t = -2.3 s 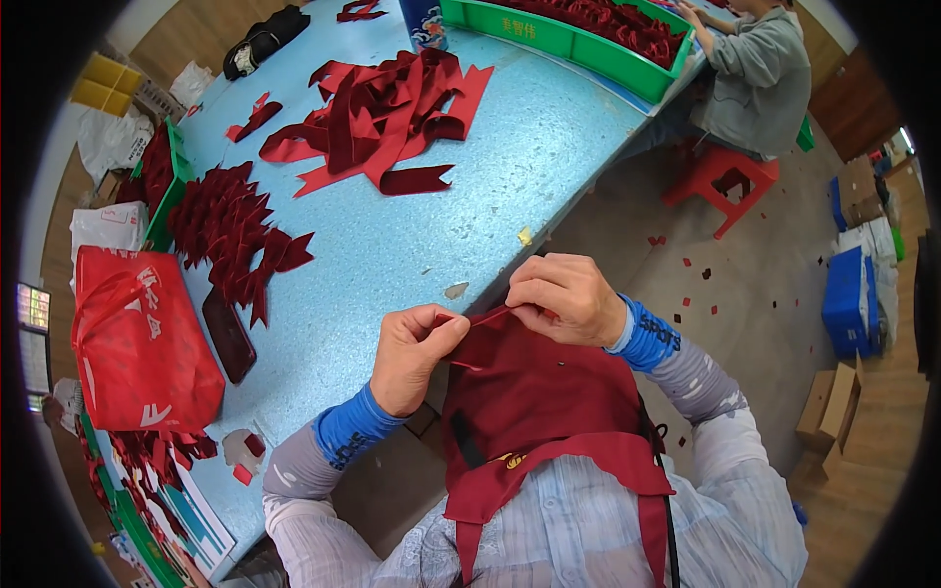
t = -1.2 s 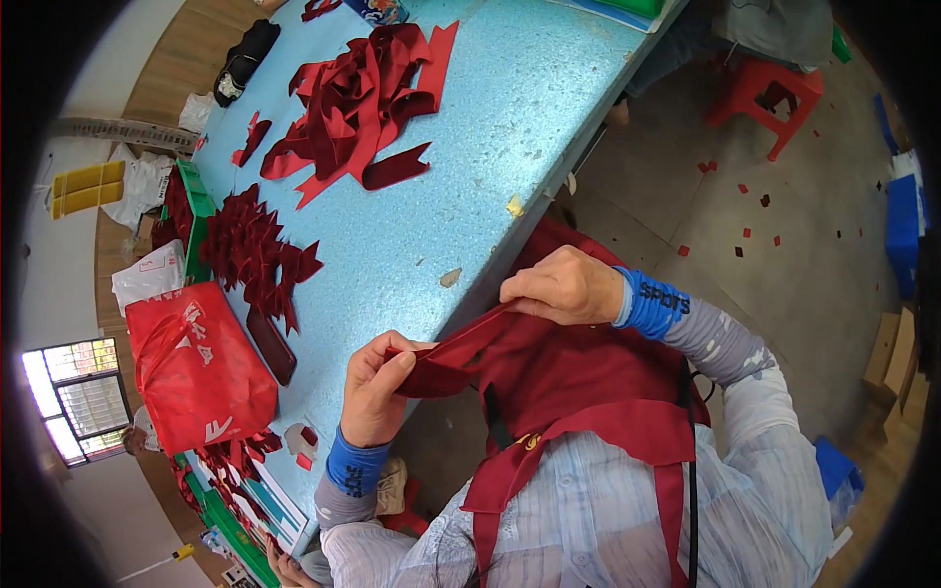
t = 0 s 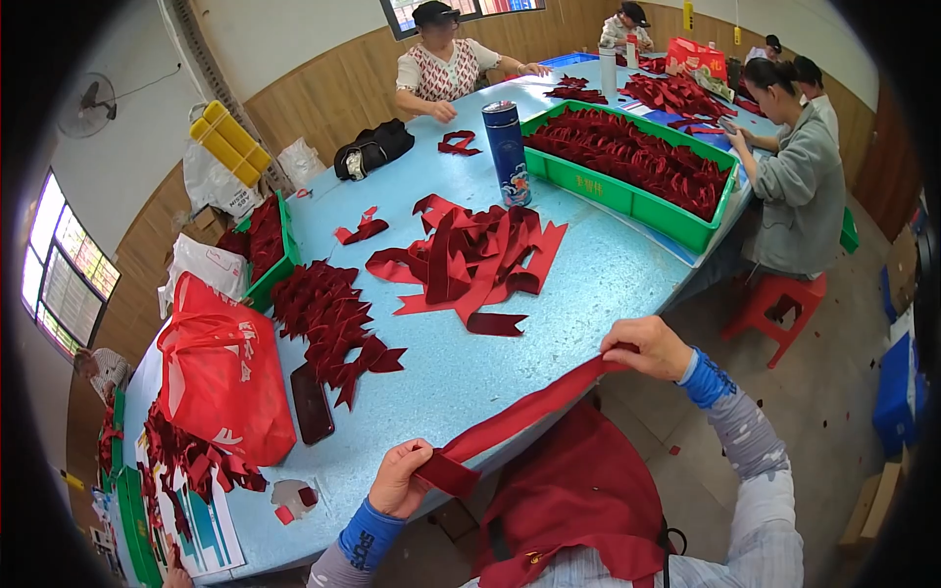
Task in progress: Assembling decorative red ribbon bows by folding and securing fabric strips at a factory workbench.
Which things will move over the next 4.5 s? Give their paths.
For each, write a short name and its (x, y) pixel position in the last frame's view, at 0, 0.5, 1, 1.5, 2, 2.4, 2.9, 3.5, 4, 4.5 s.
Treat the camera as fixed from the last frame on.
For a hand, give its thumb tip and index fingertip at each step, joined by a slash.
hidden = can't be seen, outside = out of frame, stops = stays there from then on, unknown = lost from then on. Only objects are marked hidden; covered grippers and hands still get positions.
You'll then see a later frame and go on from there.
dark red velvet ribbon strip: (507, 422) (512, 390) (471, 432) (463, 446) (461, 450) (462, 452) (456, 449) (471, 461) (483, 442) (480, 440)
left hand: (426, 448)/(431, 456) (424, 444)/(431, 450) (424, 449)/(431, 455) (426, 453)/(435, 459) (432, 457)/(441, 465) (434, 461)/(441, 465) (437, 466)/(442, 466) (457, 462)/(460, 458) (473, 453)/(474, 454) (481, 450)/(479, 449)
right hand: (609, 359)/(608, 350) (594, 305)/(581, 299) (487, 415)/(477, 407) (481, 429)/(477, 426) (482, 445)/(481, 432) (472, 443)/(475, 426) (466, 437)/(455, 434) (470, 451)/(467, 445) (482, 438)/(482, 433) (488, 430)/(482, 427)

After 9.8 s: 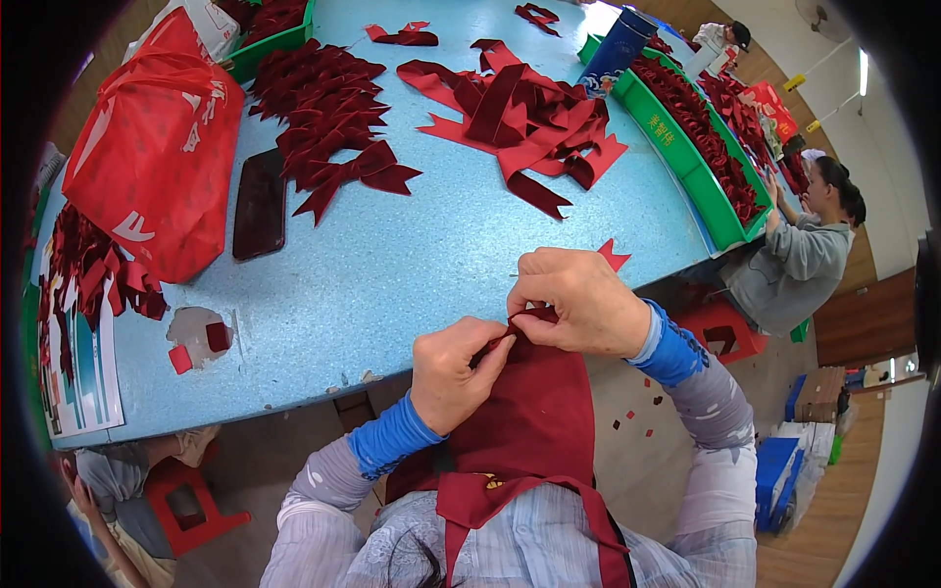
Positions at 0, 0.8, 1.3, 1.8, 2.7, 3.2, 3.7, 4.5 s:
dark red velvet ribbon strip: (513, 326) (513, 334) (511, 331) (514, 329) (527, 330) (528, 341) stops
left hand: (509, 340)/(504, 333) (512, 345)/(508, 337) (512, 339)/(506, 334) (517, 333)/(510, 327) (510, 345)/(515, 337) (506, 357)/(510, 338) (509, 361)/(498, 347) (508, 372)/(497, 358)
right hand: (528, 319)/(529, 313) (526, 329)/(527, 322) (524, 329)/(530, 322) (540, 328)/(537, 317) (536, 332)/(531, 320) (533, 329)/(529, 325) (535, 340)/(530, 331) (532, 351)/(526, 338)

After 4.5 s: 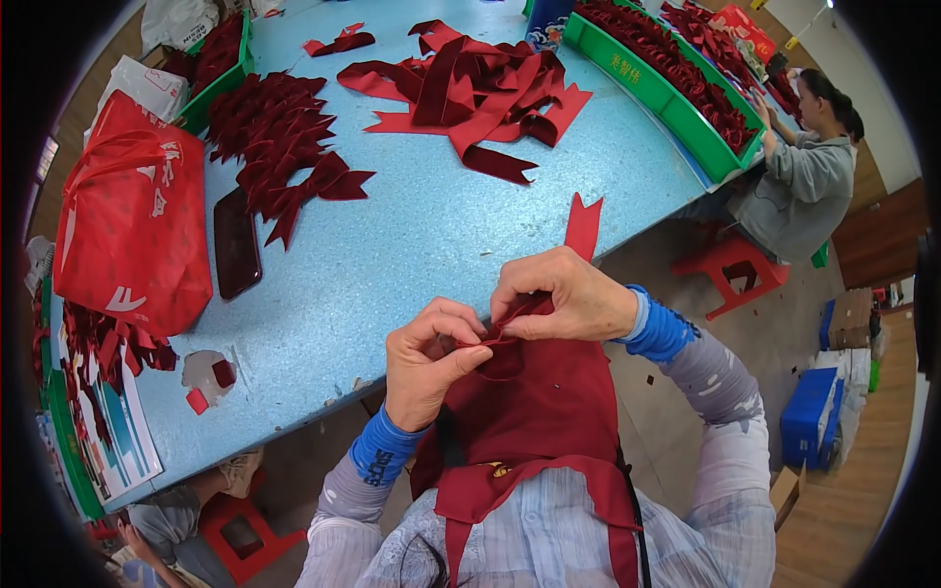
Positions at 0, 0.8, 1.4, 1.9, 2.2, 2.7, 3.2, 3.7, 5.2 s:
dark red velvet ribbon strip: (504, 326) (495, 338) (495, 337) (495, 338) (495, 343) (491, 342) (489, 337) stops
left hand: (490, 357)/(474, 345) (492, 350)/(481, 341) (491, 346)/(478, 339) (489, 345)/(474, 340) (492, 347)/(476, 344) (486, 343)/(479, 335) (482, 344)/(480, 337) (480, 340)/(477, 333) (481, 331)/(480, 318)

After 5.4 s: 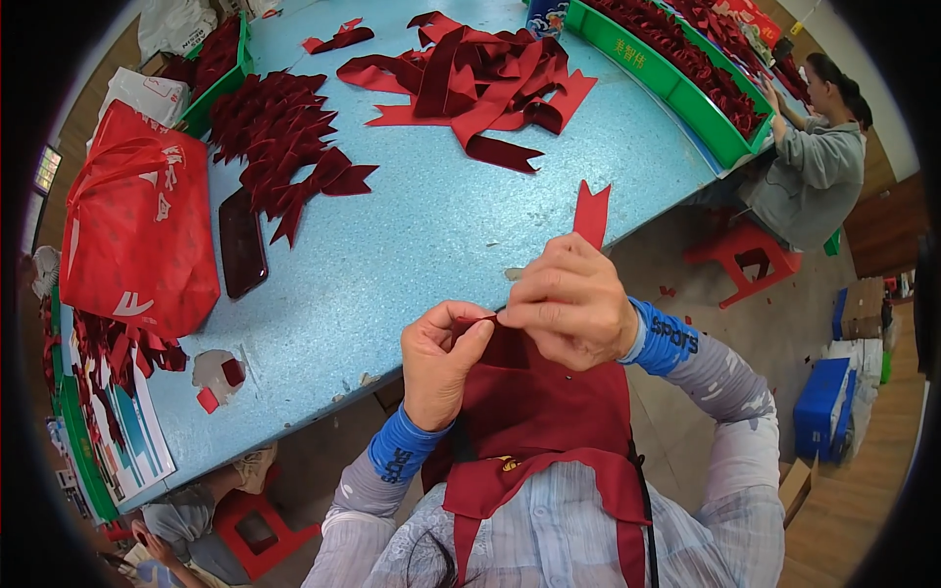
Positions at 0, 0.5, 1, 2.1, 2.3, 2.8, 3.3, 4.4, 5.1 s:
dark red velvet ribbon strip: (500, 326) (518, 318) (509, 323) (505, 321) (505, 325) (504, 326) (501, 328) (503, 308) (499, 312)
left hand: (486, 324)/(487, 313) (494, 335)/(493, 323) (498, 344)/(496, 335) (489, 330)/(487, 321) (489, 335)/(490, 326) (484, 338)/(483, 331) (488, 339)/(486, 334) (490, 336)/(488, 330) (489, 316)/(482, 299)
right hand: (533, 321)/(513, 314) (533, 325)/(517, 310) (519, 325)/(507, 316) (516, 314)/(508, 304) (517, 315)/(512, 303) (516, 312)/(510, 303) (512, 327)/(506, 315) (502, 318)/(501, 303) (513, 326)/(505, 306)

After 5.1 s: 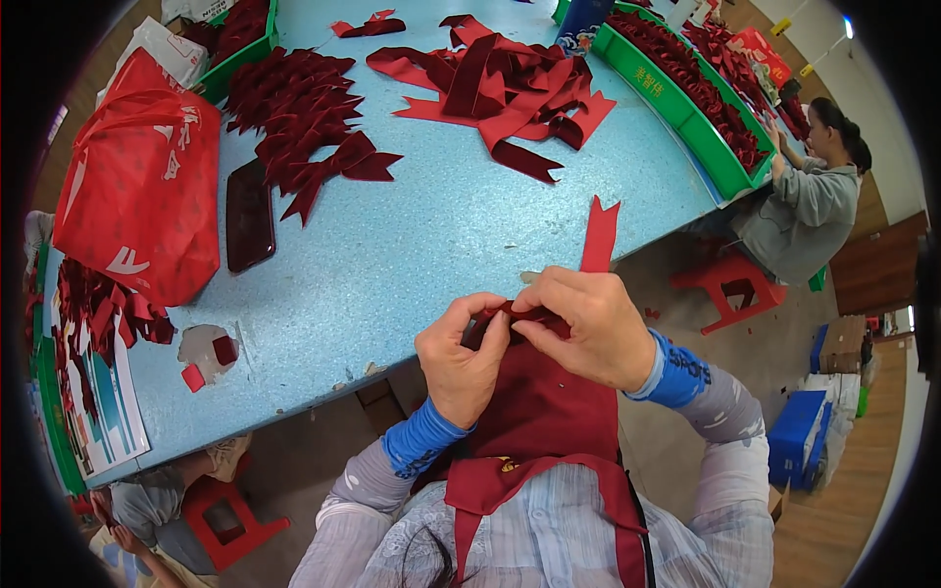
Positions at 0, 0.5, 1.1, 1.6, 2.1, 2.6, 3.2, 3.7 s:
dark red velvet ribbon strip: (515, 312) (509, 302) (508, 283) (509, 279) (506, 281) (488, 262) (479, 286) (480, 292)
left hand: (501, 315)/(497, 298) (494, 304)/(489, 289) (490, 284)/(487, 273) (492, 280)/(486, 267) (452, 260)/(449, 247) (454, 222)/(453, 219) (465, 235)/(462, 233) (463, 250)/(461, 244)
right hand: (529, 326)/(525, 306) (523, 333)/(525, 315) (520, 320)/(524, 294) (525, 311)/(532, 292) (543, 307)/(550, 291) (522, 323)/(527, 308) (557, 333)/(563, 324) (558, 343)/(567, 334)

